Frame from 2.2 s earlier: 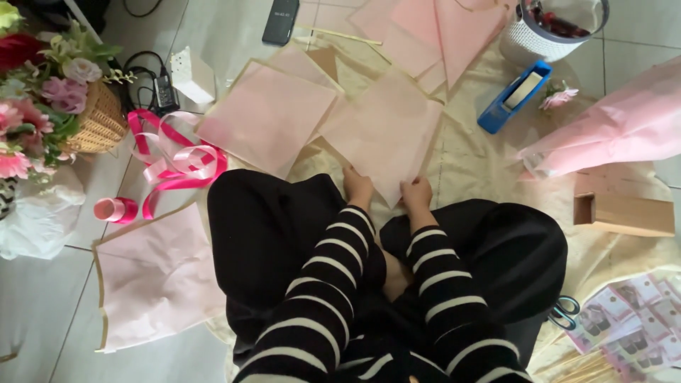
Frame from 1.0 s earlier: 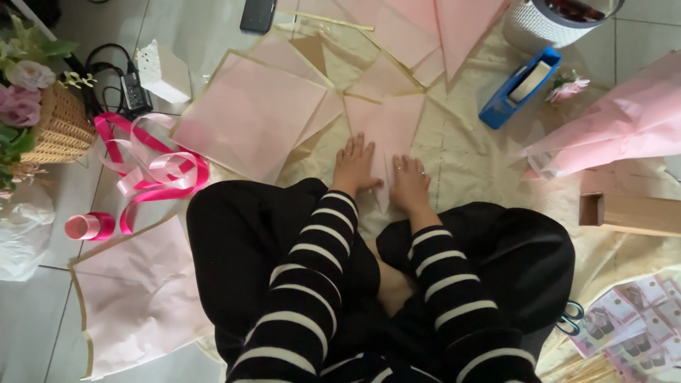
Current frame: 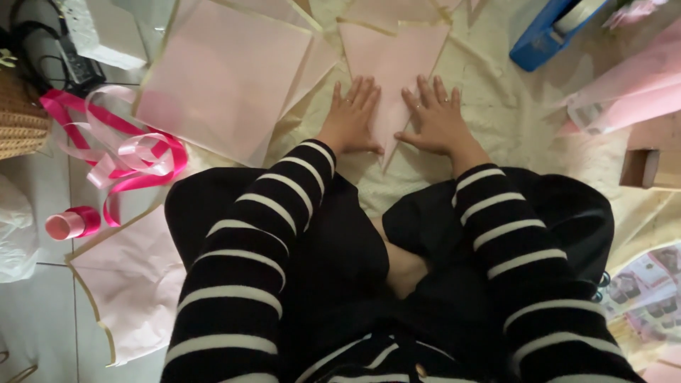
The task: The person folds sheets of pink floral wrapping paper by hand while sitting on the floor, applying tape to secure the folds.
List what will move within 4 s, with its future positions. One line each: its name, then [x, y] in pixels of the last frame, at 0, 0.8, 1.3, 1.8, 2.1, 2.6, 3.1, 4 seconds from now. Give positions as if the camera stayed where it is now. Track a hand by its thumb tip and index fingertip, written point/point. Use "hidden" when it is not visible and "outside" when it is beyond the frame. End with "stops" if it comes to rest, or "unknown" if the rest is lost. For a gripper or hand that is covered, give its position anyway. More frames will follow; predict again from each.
left hand: [386, 154]/[378, 89] [384, 154]/[377, 86] [385, 162]/[378, 93] [386, 166]/[380, 93] stops
right hand: [394, 135]/[403, 90] [390, 158]/[401, 89] stops

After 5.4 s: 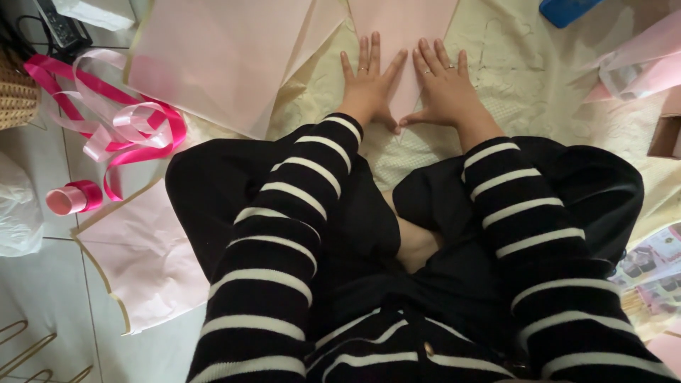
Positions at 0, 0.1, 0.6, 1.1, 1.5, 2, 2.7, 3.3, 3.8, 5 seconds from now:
right hand: [399, 128]/[414, 48] [399, 128]/[414, 47] [398, 138]/[416, 52] [396, 142]/[415, 55] [395, 143]/[414, 55] [398, 141]/[414, 55] [396, 132]/[414, 52] [399, 134]/[416, 53] [398, 136]/[416, 53] [406, 111]/[416, 56]

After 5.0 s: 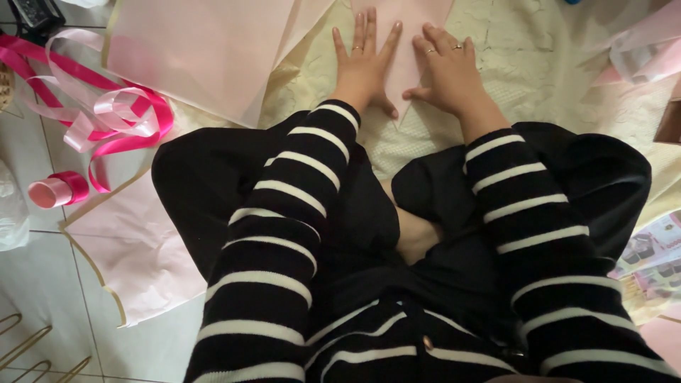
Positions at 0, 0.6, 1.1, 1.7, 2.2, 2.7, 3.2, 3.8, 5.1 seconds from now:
left hand: [397, 117]/[399, 21] [396, 118]/[398, 19] [396, 118]/[399, 37] [395, 126]/[401, 36] [395, 126]/[400, 32] stops
right hand: [404, 97]/[415, 37] [406, 100]/[416, 36] [408, 105]/[416, 35] [404, 109]/[416, 33] [403, 110]/[417, 30] [402, 109]/[414, 29] [402, 109]/[412, 29] [403, 108]/[413, 31] [395, 116]/[412, 28]

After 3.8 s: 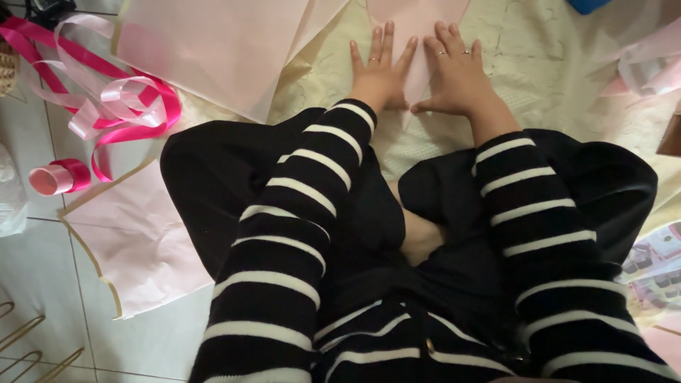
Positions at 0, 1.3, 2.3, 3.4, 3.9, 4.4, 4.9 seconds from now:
pink gold-edged wrapping paper sheet: [416, 17] [416, 17] [414, 7] outside outside [412, 0] [413, 5]
left hand: [413, 111]/[414, 36] [402, 123]/[413, 33] stops
right hand: [413, 111]/[427, 35] [405, 118]/[426, 32] [408, 90]/[437, 17] outside outside [547, 1]/outside [413, 95]/[425, 75]

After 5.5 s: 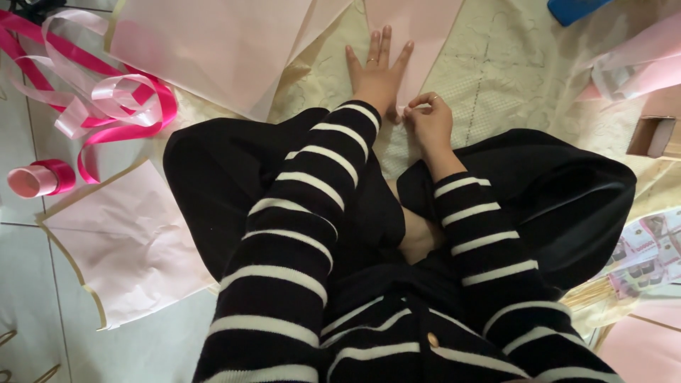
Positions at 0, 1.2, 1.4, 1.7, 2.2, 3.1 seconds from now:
pink gold-edged wrapping paper sheet: [412, 19] [411, 17] [412, 14] [413, 11] [414, 0] outside
right hand: [406, 111]/[411, 108] [409, 131]/[396, 110] [405, 119]/[400, 111] [406, 113]/[400, 109] outside outside

